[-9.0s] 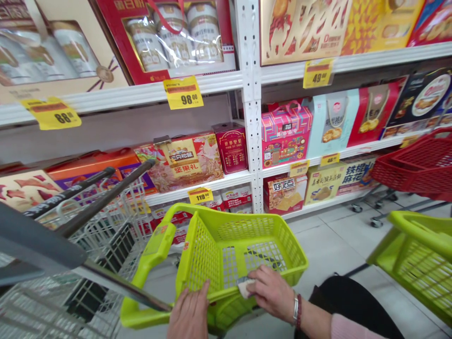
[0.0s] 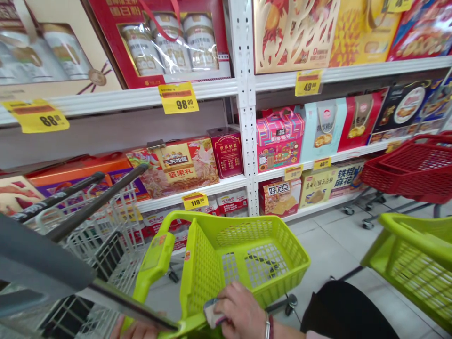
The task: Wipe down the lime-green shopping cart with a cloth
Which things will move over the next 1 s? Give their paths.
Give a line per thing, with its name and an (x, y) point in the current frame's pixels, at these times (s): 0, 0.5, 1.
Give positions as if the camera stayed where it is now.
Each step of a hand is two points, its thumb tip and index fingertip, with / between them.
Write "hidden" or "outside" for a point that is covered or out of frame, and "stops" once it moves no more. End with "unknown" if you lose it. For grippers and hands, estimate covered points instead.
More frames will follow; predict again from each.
small white cloth: (213, 314) (211, 313) (234, 297)
right hand: (229, 323)/(215, 312) (221, 319)/(209, 310) (244, 300)/(230, 291)

